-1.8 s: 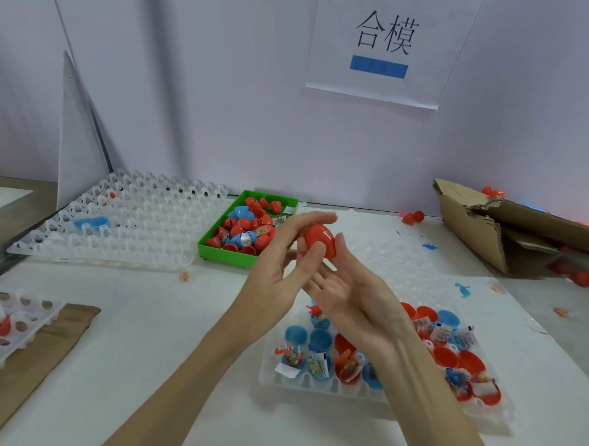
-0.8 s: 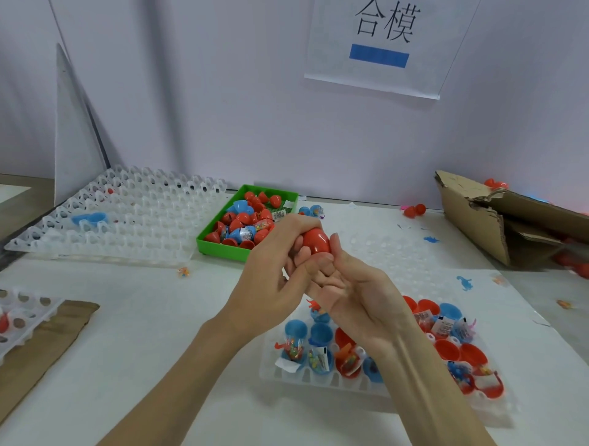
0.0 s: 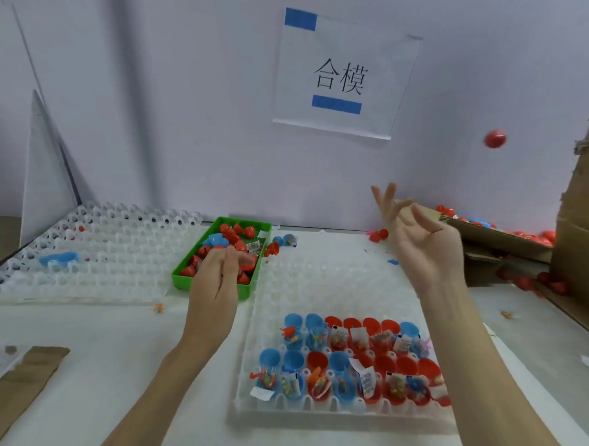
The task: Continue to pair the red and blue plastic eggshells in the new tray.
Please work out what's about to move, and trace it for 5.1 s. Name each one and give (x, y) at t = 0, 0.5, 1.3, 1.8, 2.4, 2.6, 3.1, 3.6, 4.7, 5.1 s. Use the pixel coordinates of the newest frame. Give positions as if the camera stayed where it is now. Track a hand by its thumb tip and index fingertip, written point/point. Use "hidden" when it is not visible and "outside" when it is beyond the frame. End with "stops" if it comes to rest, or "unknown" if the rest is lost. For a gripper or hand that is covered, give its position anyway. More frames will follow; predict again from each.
blue plastic egg: (293, 330) (293, 330) (297, 295) (274, 282) (210, 260) (193, 253) (204, 257) (262, 289) (268, 277) (270, 273)
small white paper slip: hidden hidden hidden hidden hidden hidden (246, 230) (270, 277) (288, 264) (319, 253)
left hand: (228, 250)/(251, 260) (276, 309)/(291, 312) (296, 311)/(292, 289) (272, 290)/(271, 277) (214, 255)/(211, 254) (203, 252)/(202, 254) (222, 259)/(216, 257) (275, 290)/(269, 275) (283, 280)/(276, 264) (274, 276)/(264, 270)
right hand: (412, 202)/(396, 189) (344, 267)/(329, 264) (307, 274)/(307, 278) (296, 290)/(292, 289) (283, 259)/(273, 266) (267, 234)/(259, 237) (250, 229)/(251, 232) (274, 276)/(274, 272) (293, 265)/(291, 257) (326, 256)/(327, 238)

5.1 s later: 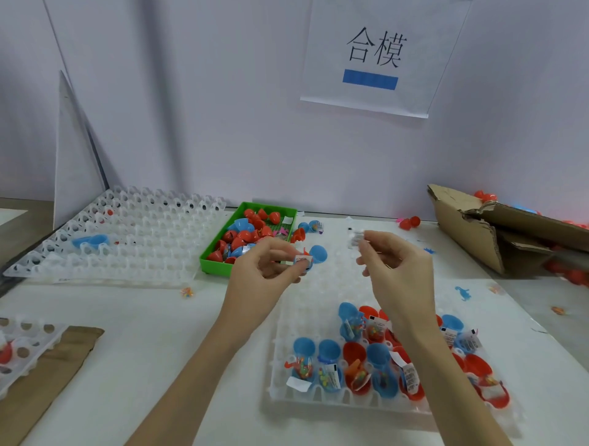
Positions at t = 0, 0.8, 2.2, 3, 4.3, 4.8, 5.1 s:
blue plastic egg: (311, 257) (314, 262) (323, 251) (326, 257) stops
left hand: (307, 261)/(297, 255) (311, 265)/(307, 253) (315, 257)/(316, 235) (315, 266)/(313, 238) (319, 274)/(319, 251) (308, 243)/(327, 248) (313, 245)/(329, 255)
right hand: (363, 241)/(365, 222) (323, 256)/(323, 241) (327, 254)/(323, 236) (317, 261)/(311, 245) (311, 266)/(317, 235) (312, 268)/(324, 228) (311, 271)/(314, 242)

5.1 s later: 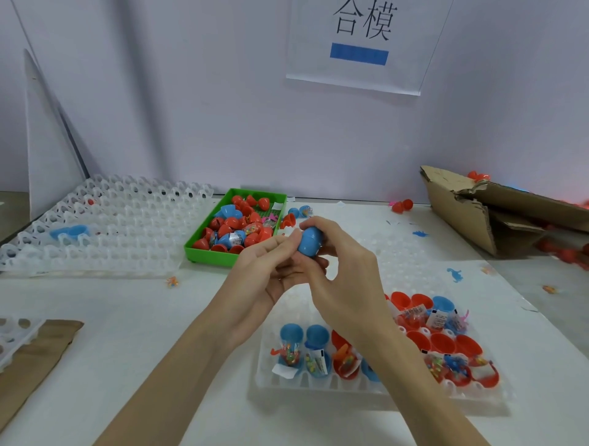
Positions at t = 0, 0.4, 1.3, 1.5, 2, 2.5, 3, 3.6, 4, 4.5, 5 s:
blue plastic egg: (339, 309) (339, 309) (339, 309) (339, 309) (334, 270) (313, 253) (301, 243) (308, 239) (304, 234) (299, 228) (293, 229)
left hand: (298, 229)/(316, 239) (299, 234)/(306, 250) (261, 227)/(275, 247) (270, 232)/(282, 254) (341, 294)/(328, 256) (313, 258)/(307, 249) (298, 250)/(298, 234) (294, 247)/(295, 228) (297, 239)/(296, 224) (294, 235)/(298, 212) (293, 226)/(307, 207)
right hand: (297, 256)/(300, 226) (295, 258)/(298, 221) (377, 235)/(362, 233) (338, 276)/(335, 278) (335, 256)/(333, 257) (328, 239)/(331, 247) (307, 249)/(307, 232) (309, 245)/(310, 229) (309, 241)/(310, 224) (308, 235)/(309, 217) (304, 229)/(280, 225)

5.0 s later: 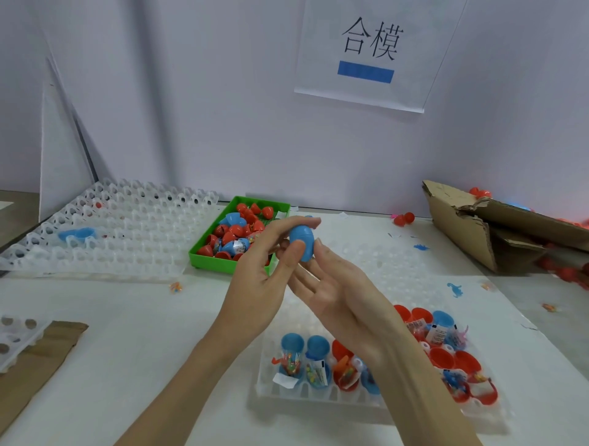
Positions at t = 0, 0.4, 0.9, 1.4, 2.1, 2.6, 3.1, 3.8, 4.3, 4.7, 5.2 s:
blue plastic egg: (302, 243) (305, 243) (305, 243) (305, 249) (303, 248) (307, 250) (313, 251) (303, 249) (305, 251) (302, 251) (308, 250)
left hand: (298, 237)/(312, 219) (312, 254)/(312, 223) (311, 251)/(310, 225) (313, 260)/(314, 233) (317, 261)/(305, 221) (300, 250)/(306, 231) (312, 256)/(313, 233) (312, 258)/(313, 232) (319, 264)/(315, 233) (310, 259)/(309, 238) (314, 259)/(318, 238)
right hand: (309, 241)/(285, 235) (315, 239)/(288, 240) (321, 239)/(290, 237) (312, 247)/(289, 240) (317, 243)/(289, 242) (321, 244)/(300, 241) (332, 240)/(314, 237) (313, 243)/(285, 244) (309, 244)/(285, 243) (306, 245)/(283, 243) (314, 244)/(289, 241)

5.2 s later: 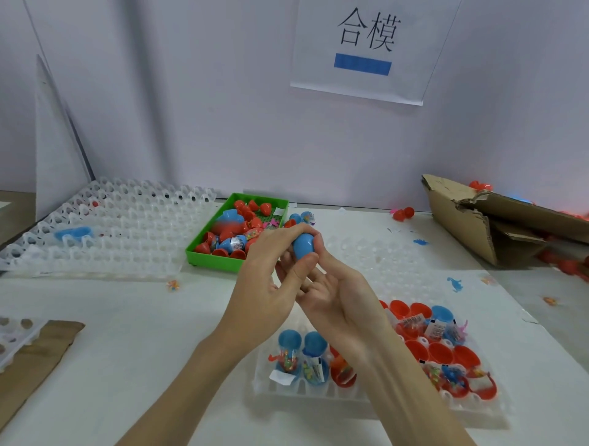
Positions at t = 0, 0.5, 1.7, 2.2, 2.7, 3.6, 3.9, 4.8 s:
blue plastic egg: (304, 246) (304, 248) (300, 241) (300, 238) (289, 248) (300, 244) (300, 241) (244, 239)
left hand: (310, 255)/(314, 233) (314, 260)/(314, 231) (302, 252)/(301, 223) (299, 249)/(297, 223) (304, 257)/(296, 225) (302, 254)/(306, 230) (305, 250)/(309, 221) (245, 251)/(247, 226)
right hand: (310, 240)/(284, 237) (312, 237)/(287, 238) (311, 238)/(305, 229) (313, 241)/(303, 234) (303, 239)/(275, 245) (313, 233)/(279, 239) (314, 229)/(279, 235) (319, 253)/(305, 251)

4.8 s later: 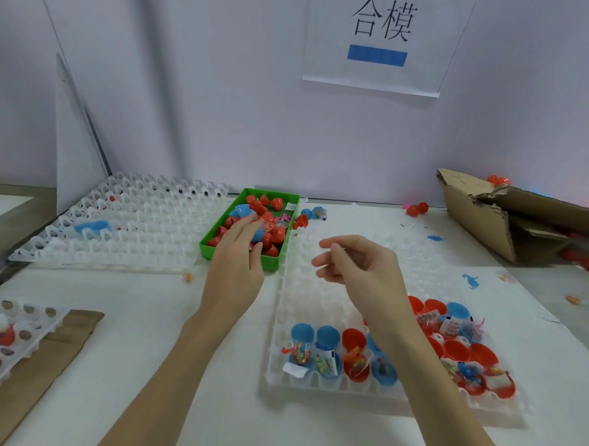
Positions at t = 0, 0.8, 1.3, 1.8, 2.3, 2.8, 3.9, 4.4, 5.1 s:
blue plastic egg: (301, 345) (310, 300) (331, 276) (316, 260) (316, 245) (312, 244) (321, 243) (321, 244) (316, 234)
left hand: (257, 245)/(259, 220) (279, 226)/(300, 228) (320, 278)/(326, 260) (312, 268)/(311, 255) (307, 243)/(306, 234) (302, 239)/(304, 231) (312, 250)/(319, 229) (306, 247)/(317, 230) (311, 242)/(312, 213)
right hand: (332, 247)/(318, 245) (315, 279)/(321, 286) (337, 256)/(342, 261) (318, 248)/(320, 235) (327, 237)/(321, 230) (314, 241)/(318, 234) (326, 236)/(323, 238) (321, 239)/(323, 241) (337, 232)/(322, 231)

